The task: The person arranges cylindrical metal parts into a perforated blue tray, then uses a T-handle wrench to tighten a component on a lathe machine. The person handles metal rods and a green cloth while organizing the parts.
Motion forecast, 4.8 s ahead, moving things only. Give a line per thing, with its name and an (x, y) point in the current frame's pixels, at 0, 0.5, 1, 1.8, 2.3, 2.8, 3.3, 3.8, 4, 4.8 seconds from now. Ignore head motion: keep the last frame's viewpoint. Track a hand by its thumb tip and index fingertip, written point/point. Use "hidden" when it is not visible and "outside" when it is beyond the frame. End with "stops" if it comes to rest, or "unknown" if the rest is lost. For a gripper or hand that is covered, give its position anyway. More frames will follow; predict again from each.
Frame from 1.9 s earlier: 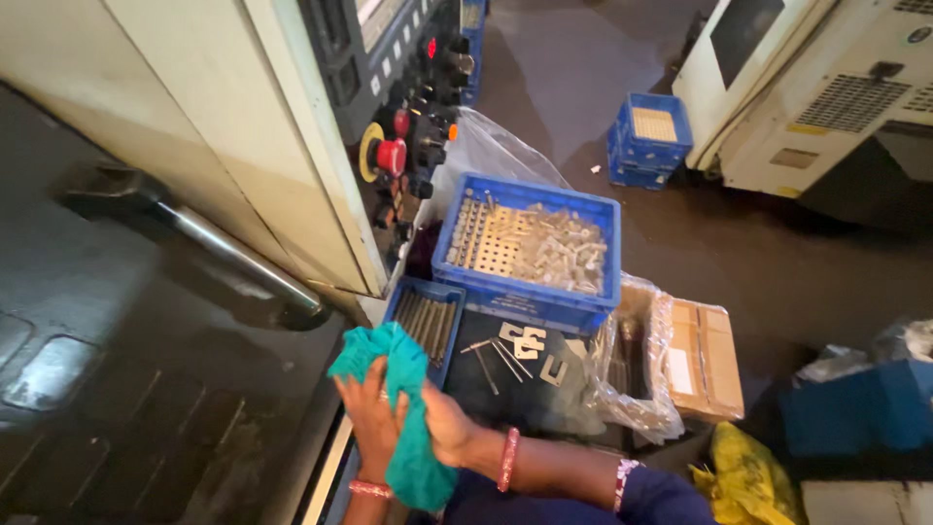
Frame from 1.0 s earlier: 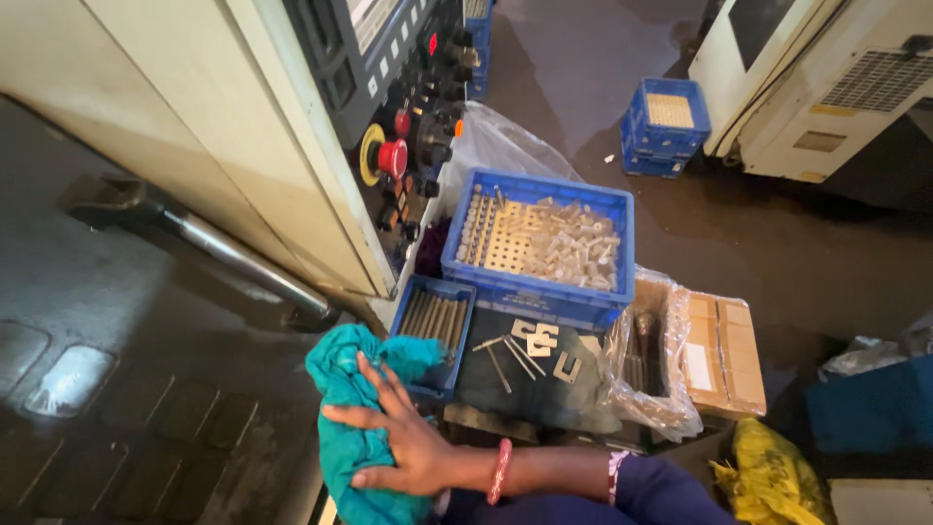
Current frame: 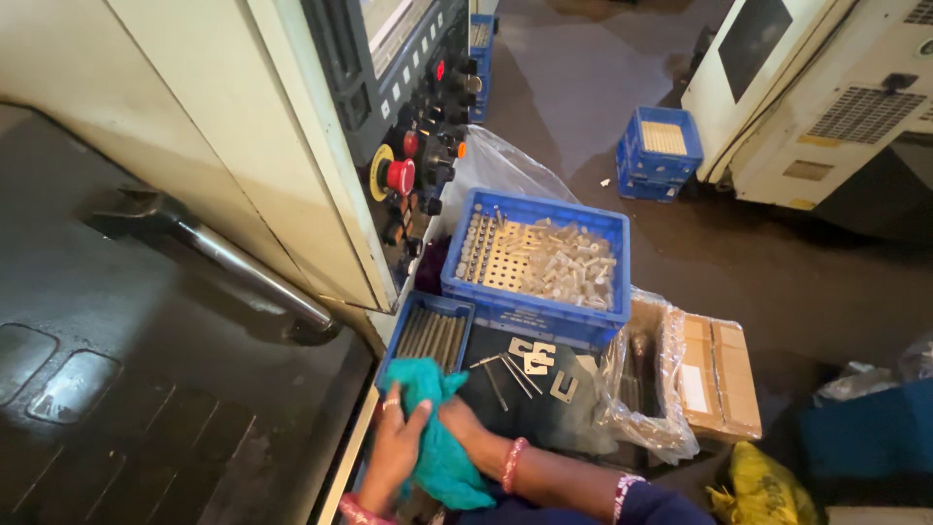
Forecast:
teal green cloth: (434, 430) (443, 406) (405, 408) (598, 289) (591, 291) (600, 287) stops
cylindrical metal pin: (499, 217) (499, 217) (499, 217) (499, 217) (499, 217) hidden hidden hidden (495, 245) (501, 230)
left hand: (426, 397)/(408, 367) (430, 463)/(405, 410) (390, 430)/(414, 410) (316, 387)/(299, 365) (302, 320)/(273, 317) (284, 346)/(250, 350) (275, 361)/(220, 361) (259, 380)/(195, 379) (256, 388)/(196, 383) (511, 306)/(509, 303)
right hand: (420, 395)/(409, 395) (455, 355)/(425, 367) (424, 462)/(414, 398) (579, 299)/(593, 263) (572, 293)/(581, 270) (517, 253)/(508, 224) (504, 239)/(492, 215) (502, 252)/(488, 231) (491, 261)/(484, 255) (544, 286)/(543, 279)

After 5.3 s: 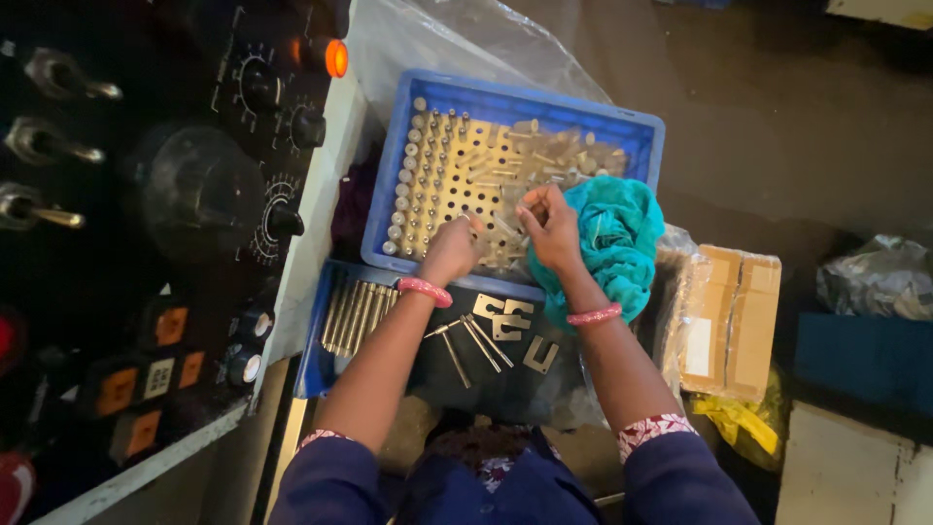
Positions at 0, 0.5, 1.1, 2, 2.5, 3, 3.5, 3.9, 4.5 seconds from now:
translucent plastic cap: hidden (492, 208) (436, 206) (399, 246) (403, 250) (407, 253) hidden hidden hidden
translucent plastic cap: (513, 195) (515, 195) (513, 195) (425, 244) (426, 247) (424, 256) stops
translucent plastic cap: hidden hidden hidden hidden hidden (499, 230) (474, 239) (428, 237) (425, 244)
left hand: (485, 242)/(478, 229) (493, 225)/(494, 221) (454, 234)/(455, 220) (423, 261)/(406, 261) (418, 260)/(404, 263) (486, 254)/(481, 250) (411, 233)/(410, 220) (408, 237)/(405, 232) (426, 247)/(409, 250)
right hand: (517, 209)/(528, 201) (522, 209)/(531, 197) (519, 207)/(529, 196) (434, 255)/(435, 244) (436, 252)/(437, 237) (508, 240)/(498, 235) (464, 249)/(460, 235) (432, 249)/(434, 243) (461, 238)/(451, 226)

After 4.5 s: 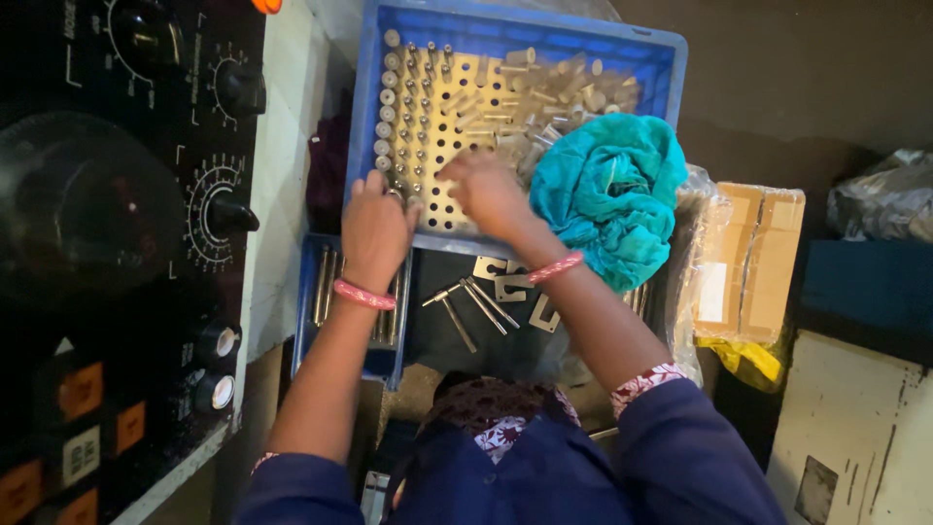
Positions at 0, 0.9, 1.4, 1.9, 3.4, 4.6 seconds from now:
translucent plastic cap: hidden (499, 142) (418, 173) (418, 186) hidden hidden
translucent plastic cap: hidden hidden hidden hidden (474, 161) (417, 172)
left hand: (416, 207)/(398, 211) (449, 175)/(468, 142) (396, 183)/(389, 174) (414, 195)/(403, 192) (414, 143)/(411, 136) (410, 185)/(403, 177)
right hand: (454, 192)/(441, 180) (502, 159)/(506, 147) (424, 195)/(427, 188) (447, 197)/(425, 193) (479, 172)/(484, 162) (464, 140)/(447, 129)

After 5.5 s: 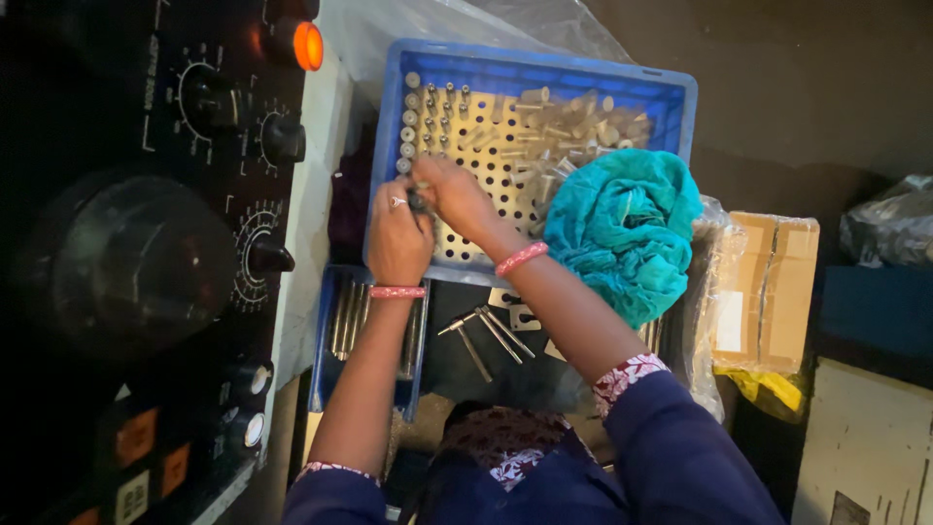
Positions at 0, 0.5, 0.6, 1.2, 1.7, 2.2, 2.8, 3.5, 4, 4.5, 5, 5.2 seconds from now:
left hand: (417, 206)/(408, 178) (417, 212)/(412, 170) (419, 214)/(414, 167) (425, 174)/(427, 166) (408, 186)/(406, 166) (418, 197)/(414, 195) (442, 170)/(438, 156) (436, 145)/(437, 133) (418, 169)/(405, 161) (415, 181)/(411, 172) (483, 137)/(491, 116) (497, 122)/(499, 99)
right hand: (420, 191)/(419, 173) (455, 186)/(434, 185) (456, 171)/(440, 169) (482, 157)/(477, 143) (443, 188)/(442, 168) (442, 200)/(436, 194) (473, 154)/(489, 127) (469, 143)/(476, 133) (442, 183)/(439, 176) (477, 151)/(469, 143) (506, 157)/(502, 152) (505, 140)/(514, 128)

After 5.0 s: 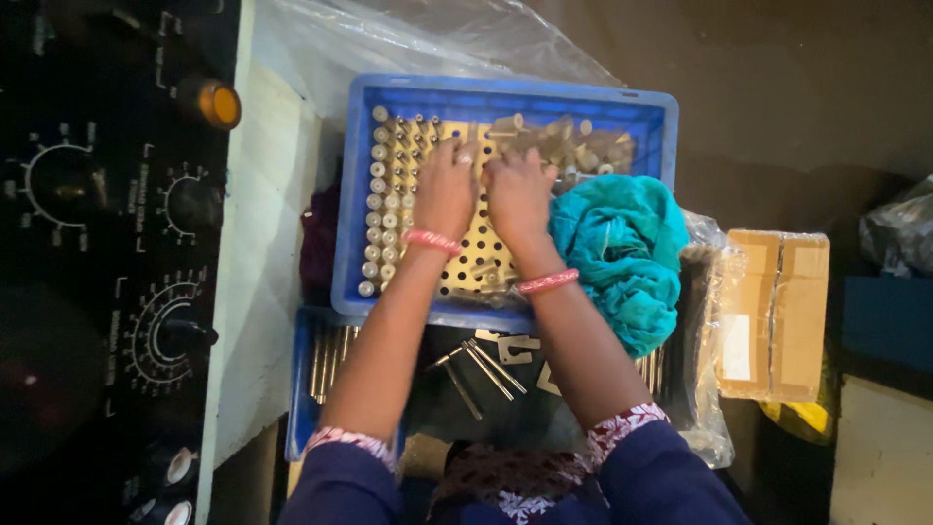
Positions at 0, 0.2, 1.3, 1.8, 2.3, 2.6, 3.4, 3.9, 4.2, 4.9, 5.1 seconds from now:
left hand: (465, 163)/(472, 142) (480, 146)/(481, 124) (402, 195)/(398, 188) (435, 167)/(437, 148) (498, 186)/(497, 183) (423, 182)/(412, 164) (397, 172)/(392, 146) (405, 162)/(392, 161) (399, 172)/(390, 163) (397, 165)/(394, 165) (415, 182)/(407, 175)
right hand: (493, 181)/(488, 176) (489, 165)/(498, 152) (444, 191)/(425, 184) (480, 172)/(474, 156) (502, 136)/(507, 122) (479, 141)/(484, 125) (427, 182)/(412, 167) (445, 177)/(426, 168) (498, 154)/(498, 143) (513, 156)/(512, 140) (512, 157)/(507, 137)

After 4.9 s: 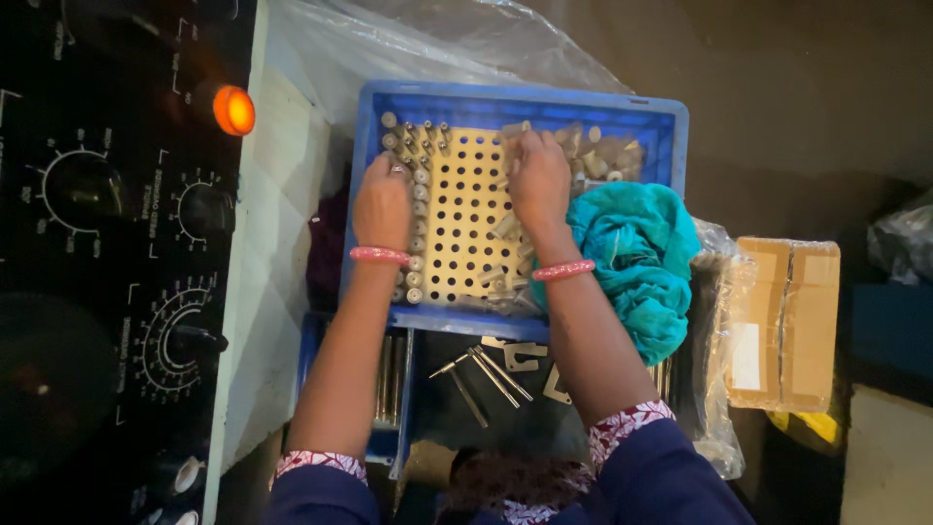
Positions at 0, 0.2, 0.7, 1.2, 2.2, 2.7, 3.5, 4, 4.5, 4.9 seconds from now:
translucent plastic cap: hidden hidden (431, 150) (403, 149) hidden hidden hidden hidden hidden hidden
translucent plastic cap: hidden hidden hidden (516, 132) (517, 137) (470, 137) (411, 135) hidden hidden hidden
left hand: (404, 170)/(401, 171) (422, 187)/(413, 180) (429, 160)/(422, 146) (405, 160)/(402, 156) (404, 139)/(398, 132) (458, 144)/(453, 138) (410, 132)/(402, 124) (417, 144)/(398, 123) (419, 162)/(412, 140) (418, 157)/(410, 132)
right hand: (520, 162)/(519, 146) (519, 163)/(514, 143) (482, 169)/(486, 138) (506, 177)/(504, 162) (519, 162)/(519, 152) (479, 142)/(489, 131) (493, 172)/(490, 152) (472, 154)/(481, 128) (511, 164)/(502, 141) (511, 164)/(505, 148)

